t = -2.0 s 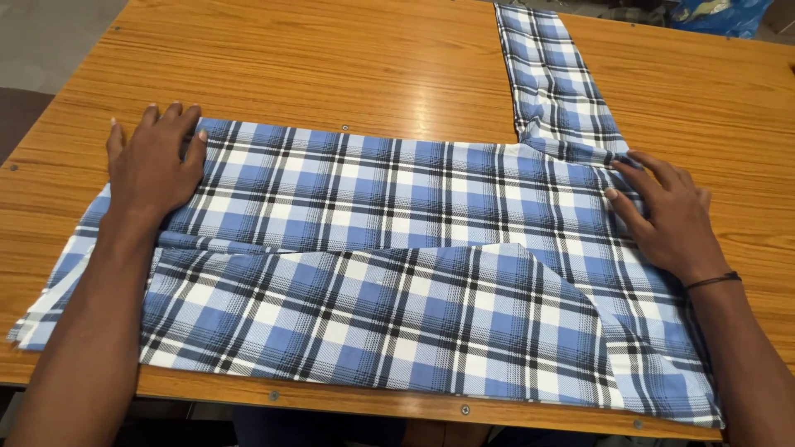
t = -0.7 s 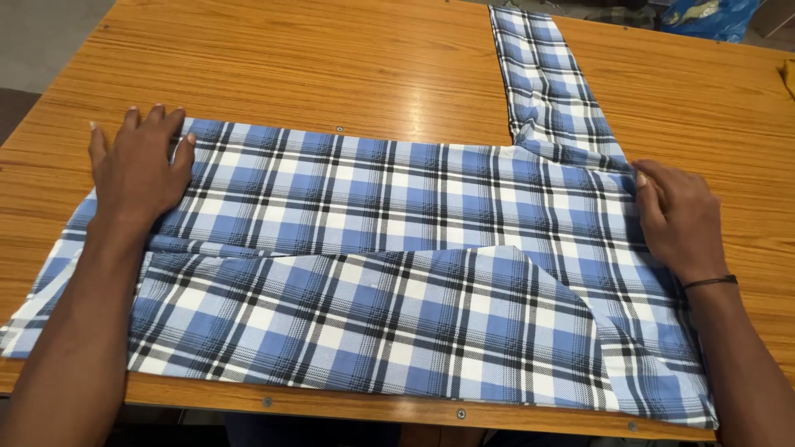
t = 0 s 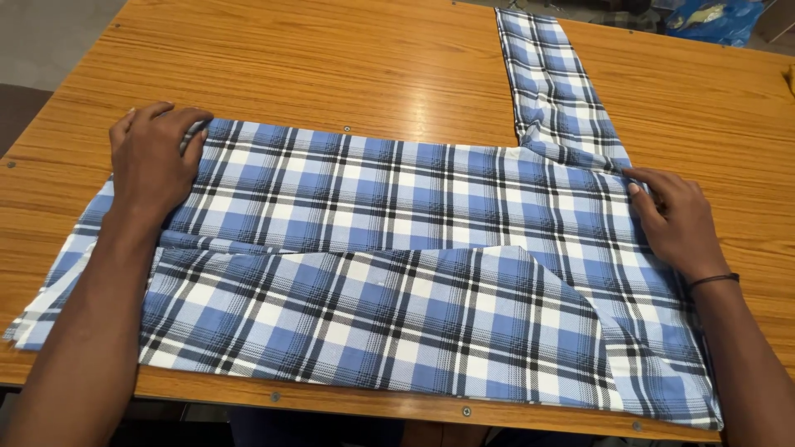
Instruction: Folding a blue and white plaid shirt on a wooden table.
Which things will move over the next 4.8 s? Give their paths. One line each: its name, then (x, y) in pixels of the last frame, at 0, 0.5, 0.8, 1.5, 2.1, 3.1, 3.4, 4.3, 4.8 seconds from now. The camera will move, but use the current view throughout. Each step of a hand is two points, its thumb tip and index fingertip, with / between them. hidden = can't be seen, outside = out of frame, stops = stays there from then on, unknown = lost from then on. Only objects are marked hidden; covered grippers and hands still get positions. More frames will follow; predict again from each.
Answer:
blue and white plaid shirt: (422, 250) (422, 250) (424, 250) (425, 247) (424, 248) (416, 236) (418, 257) (424, 307) (427, 309)
left hand: (206, 135)/(205, 123) (200, 132)/(203, 116) (200, 132)/(202, 114) (187, 115)/(192, 112) (203, 131)/(200, 113) (165, 101)/(168, 98) (112, 146)/(119, 146) (94, 313)/(109, 302) (69, 299)/(89, 294)
right hand: (630, 189)/(626, 175) (631, 188)/(627, 172) (632, 189)/(631, 177) (645, 185)/(661, 150) (639, 187)/(650, 163) (659, 162)/(670, 144) (694, 201)/(731, 157) (685, 364)/(713, 299) (702, 369)/(735, 319)

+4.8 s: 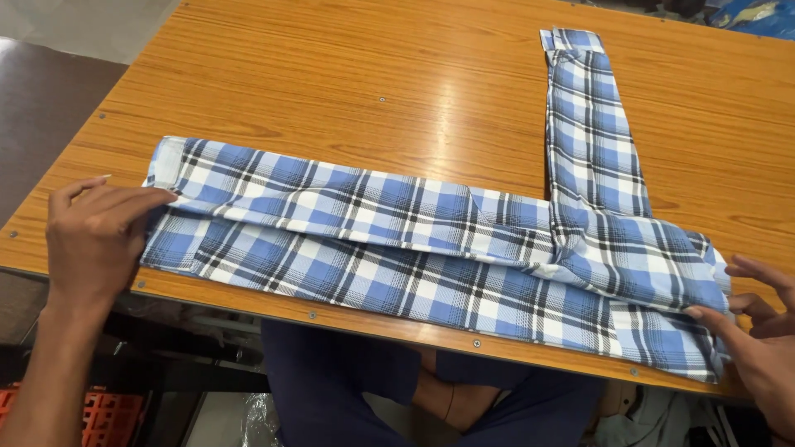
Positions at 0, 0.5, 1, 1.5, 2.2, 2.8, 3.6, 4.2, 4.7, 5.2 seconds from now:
left hand: (150, 203)/(166, 201) (149, 202)/(161, 201) (142, 210)/(162, 203) (401, 286)/(407, 250) (466, 259)/(472, 214) (248, 183)/(247, 145) (481, 240)/(490, 194) (265, 174)/(245, 128) (416, 203)/(399, 146) (363, 218)/(369, 172)
right hand: (700, 313)/(736, 269) (709, 300)/(746, 256) (696, 322)/(736, 265) (538, 308)/(530, 273) (487, 252)/(487, 206) (477, 261)/(489, 211) (473, 268)/(508, 207) stops

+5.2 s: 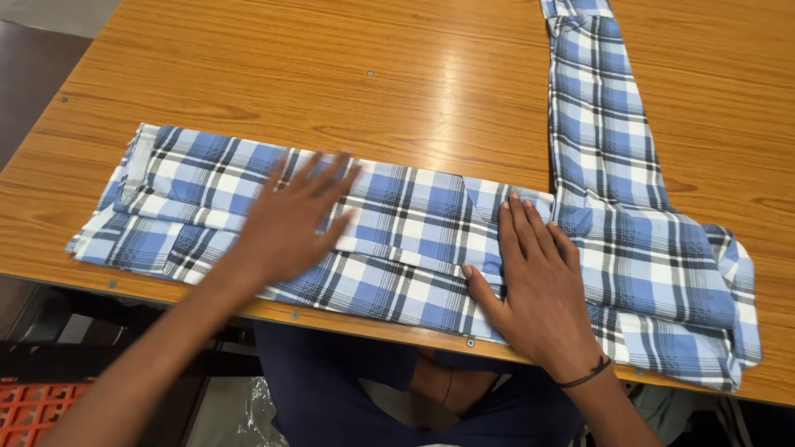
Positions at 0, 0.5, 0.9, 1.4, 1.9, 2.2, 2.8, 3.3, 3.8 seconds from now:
left hand: (354, 216)/(360, 166) (207, 186)/(203, 138) (225, 184)/(208, 128) (435, 250)/(455, 201) (233, 183)/(241, 145) (238, 185)/(244, 146) (242, 188)/(248, 148) (239, 185)/(242, 147) (246, 188)/(242, 142)
right hand: (469, 270)/(508, 207) (469, 269)/(509, 207) (470, 269)/(510, 209) (472, 268)/(510, 206) (476, 265)/(515, 202) (574, 224)/(591, 177) (619, 100)/(637, 58) (701, 30)/outside (748, 29)/outside

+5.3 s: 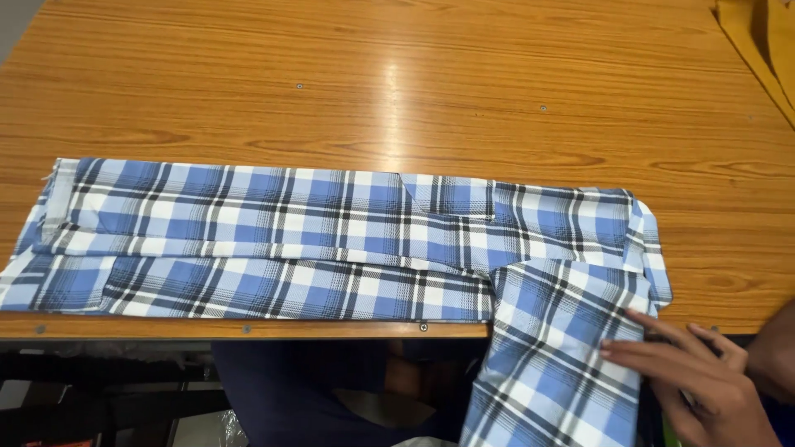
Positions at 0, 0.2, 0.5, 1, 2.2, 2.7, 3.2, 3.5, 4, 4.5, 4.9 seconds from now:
blue and white plaid shirt: (379, 243) (375, 243) (370, 243) (367, 254) (379, 254) stops
right hand: (649, 366)/(610, 358) (649, 363)/(619, 344) (583, 325)/(577, 290) (532, 303)/(530, 259) (490, 254)/(506, 196) (578, 237)/(609, 188) (542, 233)/(566, 166) (493, 267)/(504, 206) (578, 257)/(602, 205) (600, 245)/(593, 206) (600, 245)/(595, 205)

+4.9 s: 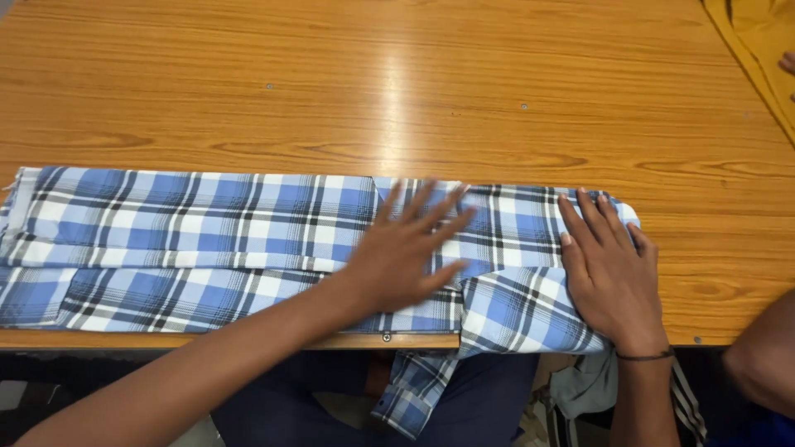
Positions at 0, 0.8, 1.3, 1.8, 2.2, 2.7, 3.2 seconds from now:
blue and white plaid shirt: (349, 250) (361, 253) (382, 197) (375, 143) (377, 133) (363, 135) (363, 135)
left hand: (466, 264)/(474, 206) (110, 229)/(83, 183) (120, 143)/(111, 103) (94, 92)/(95, 56) (93, 80)/(83, 49) (219, 144)/(216, 94) (149, 105)/(137, 67)
right hand: (568, 241)/(565, 201) (574, 238)/(570, 197) (587, 193)/(587, 156) (570, 131)/(566, 96) (568, 122)/(564, 88) (509, 153)/(515, 101) (530, 141)/(534, 94)

